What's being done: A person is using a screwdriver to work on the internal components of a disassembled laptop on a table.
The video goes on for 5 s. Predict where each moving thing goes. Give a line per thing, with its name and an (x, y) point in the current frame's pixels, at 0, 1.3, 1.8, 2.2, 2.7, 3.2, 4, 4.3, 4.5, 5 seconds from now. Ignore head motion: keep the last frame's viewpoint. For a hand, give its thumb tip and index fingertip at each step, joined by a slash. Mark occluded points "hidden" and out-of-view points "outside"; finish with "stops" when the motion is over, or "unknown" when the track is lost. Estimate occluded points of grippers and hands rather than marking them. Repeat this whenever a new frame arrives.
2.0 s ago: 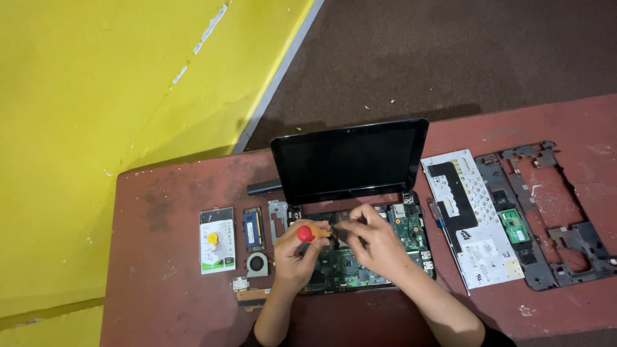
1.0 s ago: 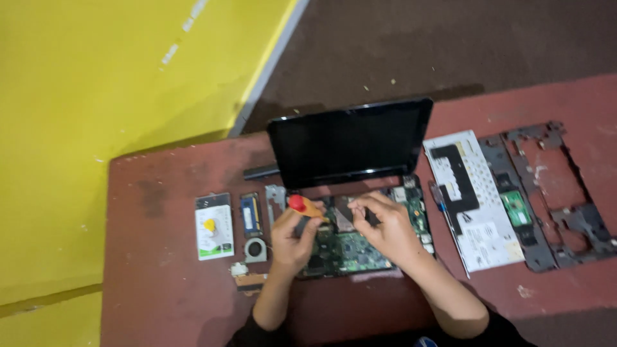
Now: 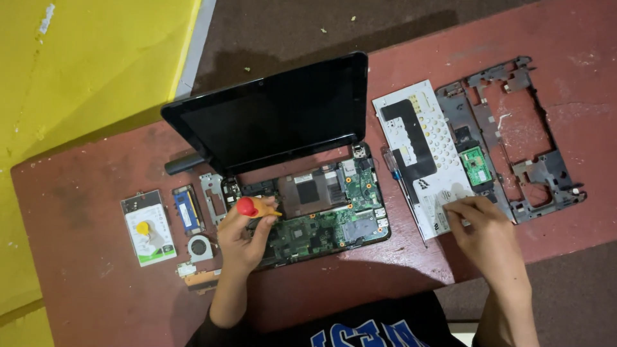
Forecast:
orange screwdriver with red cap: (257, 208) (376, 264) (364, 265) (360, 265) (349, 267) (342, 268) (345, 259) stops
left hand: (275, 217)/(273, 209) (325, 259)/(322, 238) (325, 260)/(330, 245) (323, 258)/(328, 245) (322, 262)/(322, 243) (330, 278)/(341, 255) (349, 273)/(342, 249) (345, 271)/(345, 248) (353, 270)/(344, 245) (346, 272)/(345, 244)
right hand: (453, 216)/(450, 203) (366, 275)/(393, 274) (352, 273)/(374, 270) (347, 276)/(363, 281) (344, 281)/(356, 290) (345, 294)/(338, 294) (354, 273)/(345, 260) (352, 278)/(336, 266) (349, 279)/(340, 267) (349, 273)/(339, 263)

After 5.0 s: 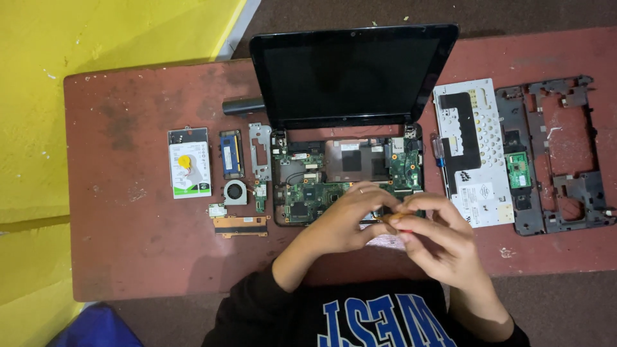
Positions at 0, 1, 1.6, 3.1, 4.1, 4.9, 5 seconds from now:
orange screwdriver with red cap: (393, 221) (392, 222) (390, 218) (328, 208) (331, 204) (333, 223) (332, 218)
left hand: (393, 237)/(399, 210) (390, 235)/(398, 212) (388, 229)/(392, 212) (341, 215)/(340, 200) (345, 211)/(345, 197) (318, 237)/(306, 200) (299, 232)/(290, 205)
right hand: (400, 237)/(394, 224) (403, 239)/(395, 222) (417, 206)/(408, 191) (502, 224)/(493, 205) (496, 214)/(493, 201) (340, 238)/(340, 214) (339, 232)/(341, 210)

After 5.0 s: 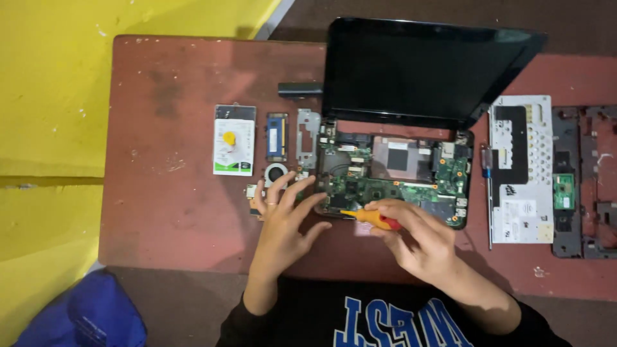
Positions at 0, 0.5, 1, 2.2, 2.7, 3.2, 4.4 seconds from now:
orange screwdriver with red cap: (371, 218) (345, 220) (342, 220) (320, 237) (315, 237) (324, 229) (327, 216)
left hand: (330, 227)/(325, 198) (322, 223)/(320, 208) (320, 221)/(320, 206) (306, 245)/(336, 207) (317, 239)/(326, 232) (328, 239)/(327, 225) (330, 228)/(335, 214)
right hand: (376, 233)/(383, 211) (341, 233)/(350, 210) (340, 231)/(349, 211) (304, 252)/(311, 249) (303, 251)/(297, 248) (311, 241)/(305, 243) (327, 241)/(322, 223)

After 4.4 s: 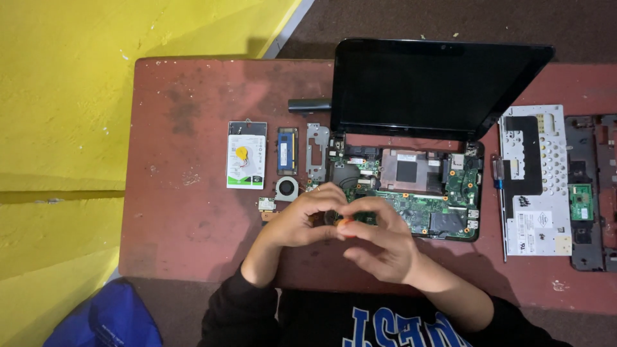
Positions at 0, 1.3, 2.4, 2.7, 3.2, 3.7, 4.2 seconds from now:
orange screwdriver with red cap: (342, 224) (345, 231) (343, 224) (343, 225) (338, 224) (336, 217) (327, 245)
left hand: (346, 235)/(350, 222) (356, 241)/(339, 226) (349, 236)/(349, 223) (354, 246)/(353, 222) (352, 237)/(343, 219) (341, 228)/(346, 218) (345, 254)/(347, 243)
right hand: (343, 247)/(338, 229) (340, 244)/(344, 229) (342, 245)/(336, 225) (349, 236)/(337, 220) (340, 238)/(333, 230) (377, 210)/(364, 190) (349, 235)/(339, 226)

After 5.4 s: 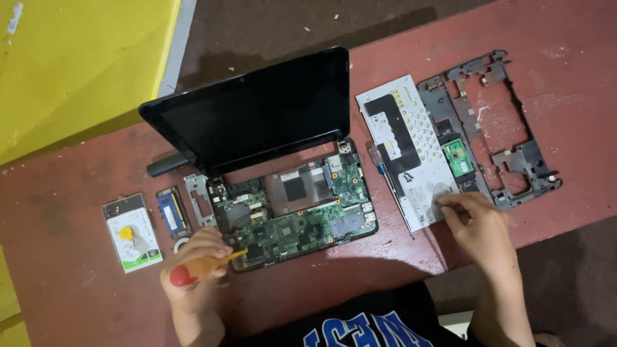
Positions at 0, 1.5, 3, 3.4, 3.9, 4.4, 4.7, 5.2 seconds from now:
orange screwdriver with red cap: (202, 266) (312, 191) (344, 130) (348, 123) (332, 141) (314, 162) (333, 148) (337, 148)
left hand: (232, 274)/(223, 257) (263, 246)/(250, 222) (303, 244)/(285, 202) (316, 212)/(291, 202) (352, 199)/(321, 159) (344, 207)/(315, 164) (349, 205)/(320, 160) (355, 204)/(324, 159)
right hand: (448, 211)/(444, 197) (307, 188)/(312, 180) (328, 132)/(341, 120) (346, 120)/(349, 109) (311, 155)/(312, 152) (292, 170)/(291, 152) (313, 150)/(307, 134) (324, 150)/(330, 132)

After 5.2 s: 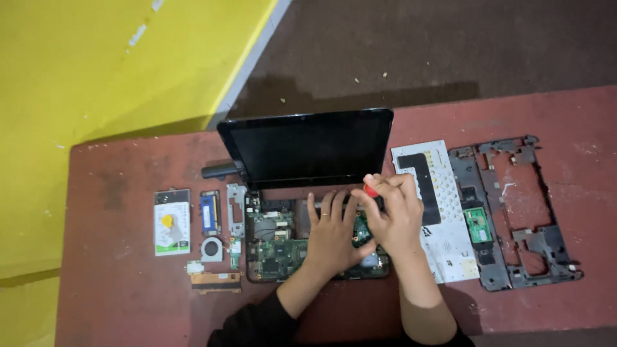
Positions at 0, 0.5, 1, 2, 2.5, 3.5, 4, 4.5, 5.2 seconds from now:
orange screwdriver with red cap: (370, 192) (378, 184) (371, 183) (377, 185) (376, 180) (380, 179) (384, 182) (378, 188) (378, 185)
left hand: (375, 245)/(354, 197) (372, 241)/(352, 196) (370, 239)/(349, 193) (374, 192)/(379, 183) (368, 184)/(381, 173) (372, 186)/(379, 177) (371, 188)/(378, 177) (377, 196)/(377, 182) (372, 191)/(378, 184)
right hand: (358, 191)/(367, 176) (382, 181)/(378, 171) (374, 185)/(369, 177) (384, 187)/(369, 172) (379, 182)/(376, 164) (383, 182)/(382, 168) (389, 187)/(391, 170) (376, 192)/(382, 174) (401, 194)/(399, 174)

